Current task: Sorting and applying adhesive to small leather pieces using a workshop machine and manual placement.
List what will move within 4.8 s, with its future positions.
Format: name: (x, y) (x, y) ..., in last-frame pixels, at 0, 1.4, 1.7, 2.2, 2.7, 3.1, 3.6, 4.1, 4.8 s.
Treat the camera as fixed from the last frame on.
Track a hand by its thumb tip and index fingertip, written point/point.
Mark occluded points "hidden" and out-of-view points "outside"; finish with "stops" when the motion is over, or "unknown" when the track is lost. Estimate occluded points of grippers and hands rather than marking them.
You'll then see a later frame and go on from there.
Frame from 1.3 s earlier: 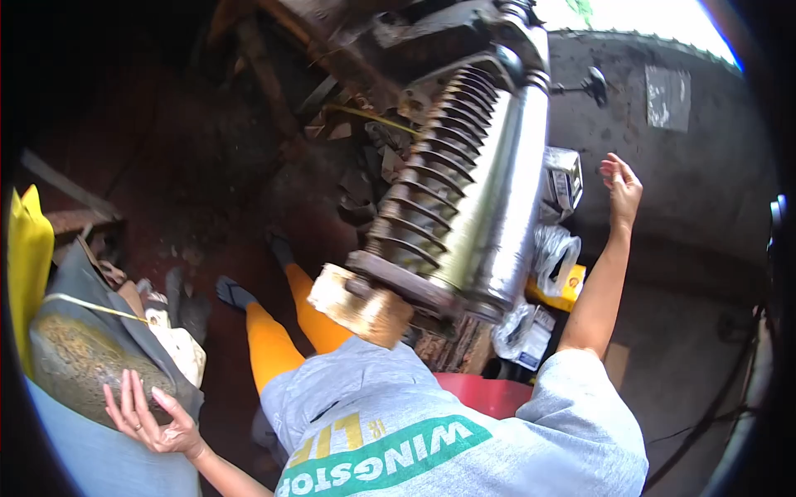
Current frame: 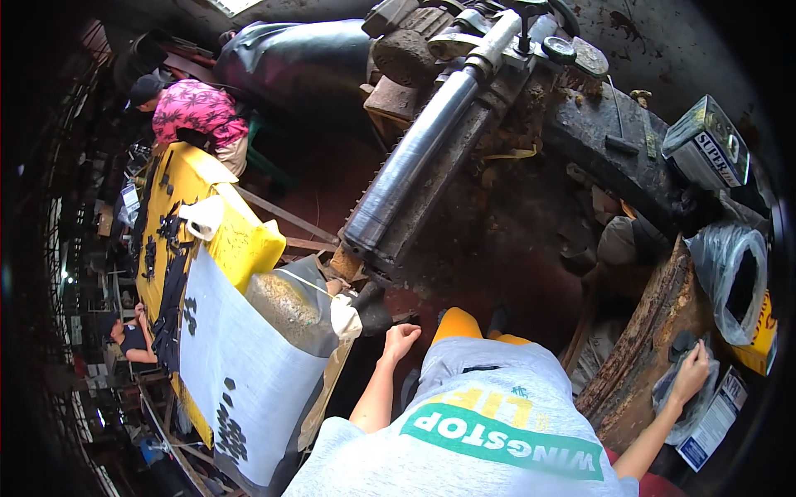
dark pentagonal leather piece: hidden hidden (379, 203) (283, 189) (308, 224) (429, 203) (429, 234) (378, 202) (235, 269)
right hand: (700, 346)/(703, 341) (453, 225)/(456, 213) (517, 246)/(517, 237) (477, 250)/(483, 247) (327, 282)/(301, 263) (432, 233)/(441, 230) (447, 241)/(449, 249) (527, 261)/(525, 255) (508, 278)/(506, 279)

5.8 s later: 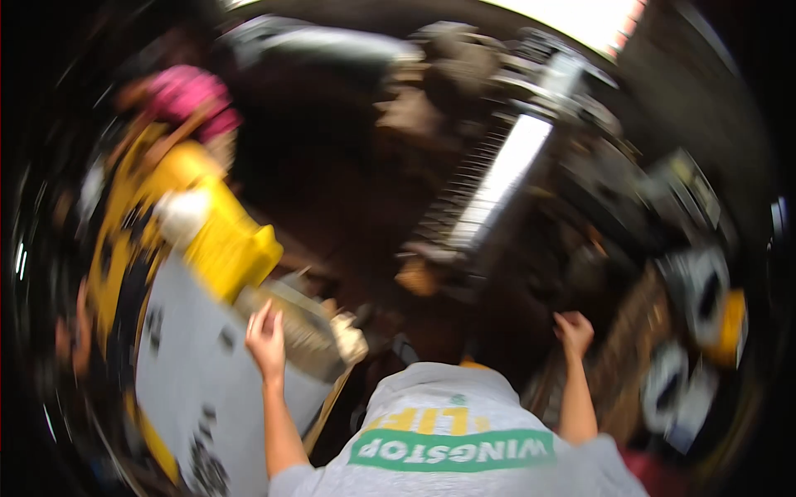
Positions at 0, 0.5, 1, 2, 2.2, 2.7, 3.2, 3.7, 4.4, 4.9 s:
stack of dark leather pieces: hidden hidden hidden hidden (726, 318) (550, 308) (514, 318) (434, 342) (352, 231) (395, 205)
dark pentagonal leather piece: hidden hidden hidden hidden hidden hidden hidden (528, 273) (485, 248) (433, 218)
left hand: (278, 315)/(270, 304) (412, 328)/(411, 315) (422, 330)/(418, 316) (440, 338)/(438, 327) (449, 340)/(445, 329) (517, 274)/(558, 284) (513, 296)/(528, 287) (433, 318)/(444, 322) (395, 229)/(396, 212) (426, 235)/(442, 203)
right hand: (558, 315)/(562, 319) (654, 359)/(654, 361) (691, 309)/(706, 307) (711, 326)/(711, 313) (718, 317)/(722, 307) (558, 314)/(562, 292) (531, 319)/(540, 308) (545, 275)/(542, 265) (504, 240)/(505, 234) (556, 267)/(559, 264)

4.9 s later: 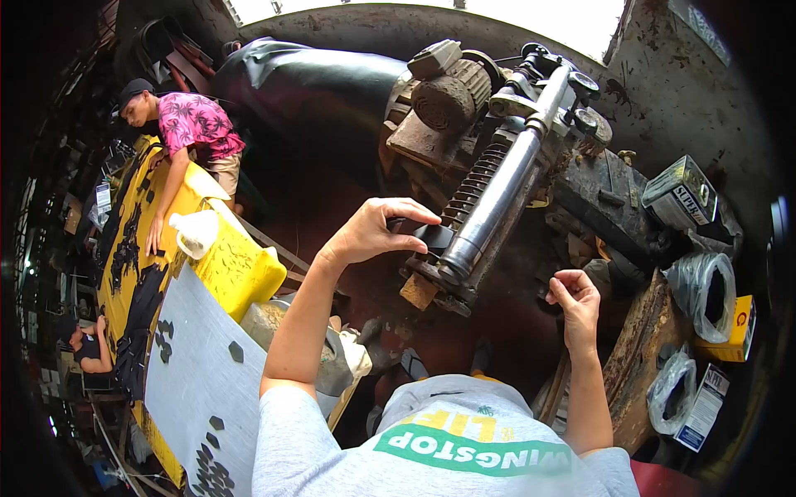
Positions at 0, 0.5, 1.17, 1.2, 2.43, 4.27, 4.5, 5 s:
stack of dark leather pieces: (398, 225) (349, 263) (380, 294) (374, 293) (373, 224) (219, 287) (260, 299) (356, 328)
dark pentagonal leather piece: (434, 236) (363, 205) (480, 264) (493, 252) (419, 226) (173, 299) stops
left hand: (427, 252)/(442, 222) (333, 210)/(365, 209) (389, 254)/(416, 238) (381, 254)/(403, 235) (410, 239)/(416, 221) (203, 280)/(213, 264) (242, 282)/(260, 264) (343, 290)/(379, 284)
right hand: (554, 280)/(557, 277) (483, 287)/(485, 285) (493, 283)/(505, 278) (509, 281)/(520, 276) (521, 291)/(518, 290) (354, 334)/(336, 328) (299, 308)/(277, 290) (403, 331)/(375, 319)

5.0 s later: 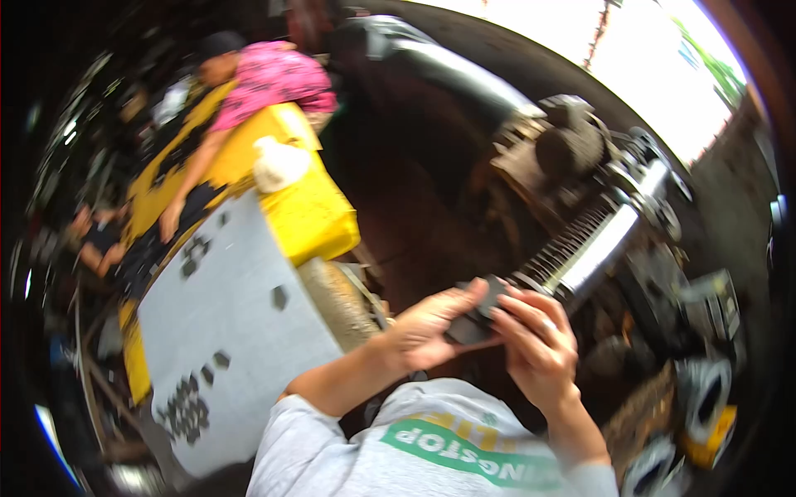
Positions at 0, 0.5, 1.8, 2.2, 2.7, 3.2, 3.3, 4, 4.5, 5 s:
stack of dark leather pieces: (473, 317) (471, 298) (508, 230) (493, 267) (530, 319) (521, 255) (507, 242) (517, 248) (415, 232) (271, 253)
dark pentagonal leather piece: hidden (619, 313) (549, 250) (534, 222) (582, 262) (628, 294) (604, 312) (550, 267) (438, 193) (281, 235)
left hand: (477, 278)/(503, 286) (468, 264)/(490, 261) (530, 252)/(538, 241) (506, 226)/(518, 241) (552, 271)/(556, 286) (553, 262)/(554, 257) (541, 249)/(541, 240) (535, 278)/(549, 258) (418, 191)/(432, 201) (263, 226)/(271, 227)
right hand: (513, 333)/(504, 313) (634, 326)/(639, 310) (615, 327)/(616, 321) (589, 313)/(595, 308) (571, 305)/(575, 295) (629, 327)/(636, 328) (611, 332)/(617, 330) (602, 333)/(605, 331) (569, 365)/(569, 358) (558, 378)/(556, 379)

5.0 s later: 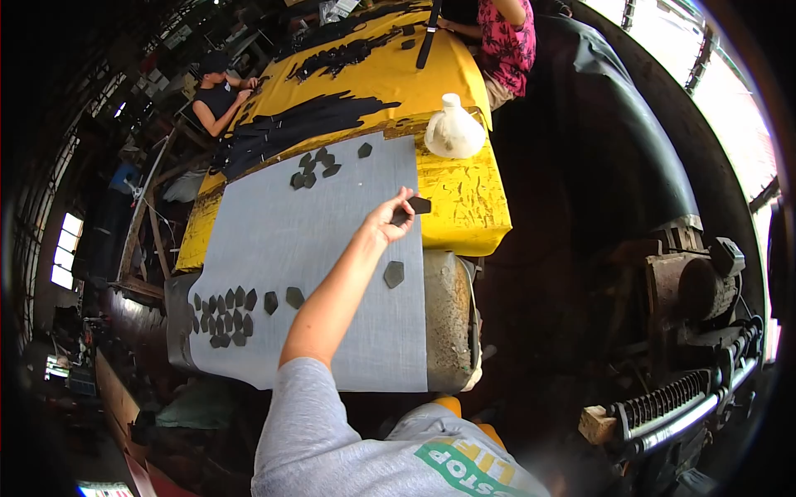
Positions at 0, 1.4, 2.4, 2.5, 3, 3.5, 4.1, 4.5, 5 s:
stack of dark leather pieces: (399, 217) hidden (493, 287) (513, 314) (572, 419) (628, 374) (634, 373) (641, 359) (623, 423)
dark pentagonal leather piece: (419, 205) (383, 153) stops
dark pentagonal leather piece: hidden hidden hidden hidden (629, 420) (638, 460) (651, 416) (657, 396) (677, 418)
left hand: (404, 186)/(411, 191) (385, 163)/(373, 166) (495, 261)/(520, 261) (521, 289)/(544, 288) (608, 380)/(619, 388) (643, 390)/(649, 380) (633, 402)/(653, 393) (640, 387)/(657, 377) (667, 384)/(661, 408)
right hand: (560, 464)/(558, 463) (538, 484)/(534, 481) (523, 364)/(528, 363) (544, 379)/(553, 358) (584, 441)/(606, 429) (637, 477)/(643, 474) (639, 457)/(644, 459) (639, 477)/(642, 481) (640, 453)/(648, 458)

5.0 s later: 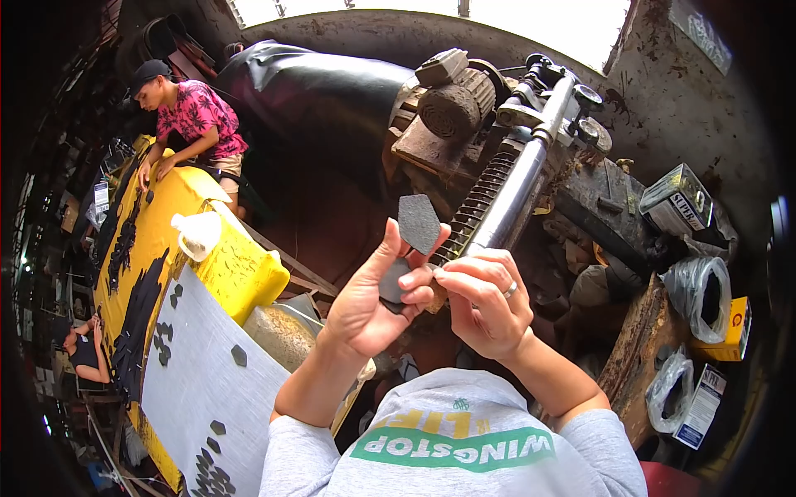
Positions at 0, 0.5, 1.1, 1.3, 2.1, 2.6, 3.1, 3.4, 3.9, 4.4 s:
stack of dark leather pieces: (393, 285) (429, 303) (374, 243) (395, 244) (368, 223) (231, 299) (224, 300) (219, 301) (211, 302) (312, 337)
dark pentagonal leather piece: (419, 222) (466, 242) (500, 273) (485, 262) (418, 217) (206, 269) (163, 313) stops
left hand: (383, 218)/(426, 230) (436, 243)/(469, 246) (418, 243)/(419, 229) (433, 256)/(441, 234) (402, 235)/(409, 221) (214, 278)/(223, 275) (169, 316)/(173, 318) (164, 314)/(166, 313) (196, 285)/(213, 269) (292, 280)/(352, 294)
right hand: (462, 277)/(453, 277) (498, 281)/(496, 280) (522, 287)/(532, 281) (516, 275)/(526, 273) (527, 304)/(533, 302) (517, 335)/(519, 330) (530, 345)/(527, 349) (529, 344)/(525, 346) (343, 341)/(327, 334) (355, 332)/(325, 324)

